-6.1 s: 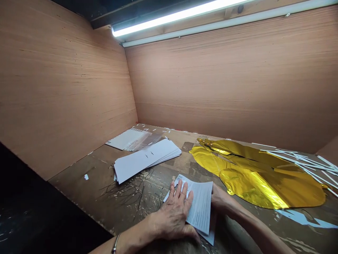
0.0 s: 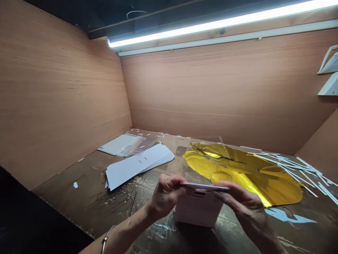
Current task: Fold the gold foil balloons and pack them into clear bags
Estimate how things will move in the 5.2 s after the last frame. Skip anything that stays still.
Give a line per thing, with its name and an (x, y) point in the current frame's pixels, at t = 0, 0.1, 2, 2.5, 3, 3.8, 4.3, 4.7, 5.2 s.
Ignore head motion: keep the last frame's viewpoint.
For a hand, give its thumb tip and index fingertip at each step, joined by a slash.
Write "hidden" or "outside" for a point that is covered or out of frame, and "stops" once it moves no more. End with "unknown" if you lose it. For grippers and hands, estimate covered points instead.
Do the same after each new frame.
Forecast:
folded white printed card: (200, 203) (199, 203) (188, 179) (189, 179) (194, 171) (196, 181) (191, 184) (194, 189) (197, 193)
clear plastic bag: (203, 166) (205, 162) (190, 184) (191, 183) (196, 175) (197, 183) (192, 189) (196, 193) (199, 196)
left hand: (190, 188)/(189, 192) (189, 190)/(189, 194) (185, 194)/(188, 186) (184, 193)/(188, 186) (194, 184)/(193, 186) (195, 203)/(197, 199) (187, 205)/(191, 190) (189, 211)/(193, 196) (203, 222)/(202, 204)
right hand: (217, 194)/(214, 185) (217, 195)/(214, 190) (335, 206)/outside unknown

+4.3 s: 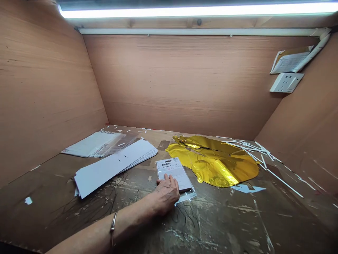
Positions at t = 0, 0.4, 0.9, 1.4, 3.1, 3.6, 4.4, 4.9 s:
folded white printed card: (174, 176) (176, 180) (180, 183) (177, 183) hidden (178, 189) (176, 182) (158, 146)
clear plastic bag: (175, 180) (178, 183) (181, 186) (178, 185) hidden (178, 190) (176, 183) (158, 147)
left hand: (171, 196)/(174, 181) (172, 201)/(176, 187) (185, 209)/(185, 192) (182, 217)/(184, 196) unknown

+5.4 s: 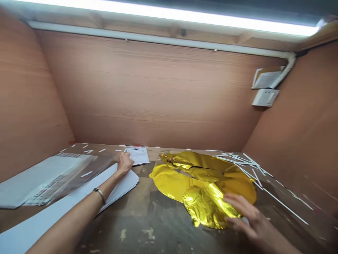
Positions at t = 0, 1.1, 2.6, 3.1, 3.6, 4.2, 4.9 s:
gold foil balloon: (211, 202) (205, 187) (187, 244) outside outside outside outside
left hand: (134, 158)/(133, 155) (186, 174)/(186, 164) (139, 184)/(142, 188) unknown
right hand: (230, 218)/(221, 203) (222, 172)/(220, 176) unknown

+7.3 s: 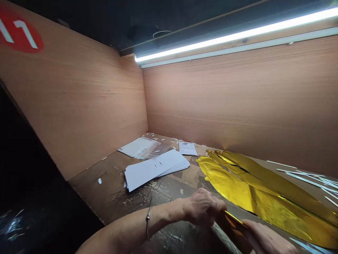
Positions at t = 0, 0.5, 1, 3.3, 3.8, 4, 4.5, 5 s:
gold foil balloon: (236, 227) (238, 222) (240, 217) hidden hidden hidden hidden hidden
folded white printed card: (154, 167) (154, 165) (188, 200) hidden hidden hidden (229, 204) (224, 213)
clear plastic bag: hidden hidden hidden (157, 148) (158, 150) (160, 145) (196, 210) (198, 236)
left hand: (216, 218)/(221, 216) (149, 187)/(146, 171) (155, 193)/(163, 189) (162, 149)/(163, 148) (158, 145)/(156, 145) (159, 134)/(158, 139) (207, 244)/(202, 235) (189, 220)/(185, 216)

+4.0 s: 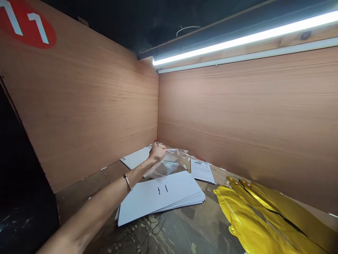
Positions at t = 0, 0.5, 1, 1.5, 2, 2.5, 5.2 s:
clear plastic bag: (168, 164) outside outside outside outside outside hidden
left hand: (168, 150)/(167, 155) outside outside outside outside outside unknown

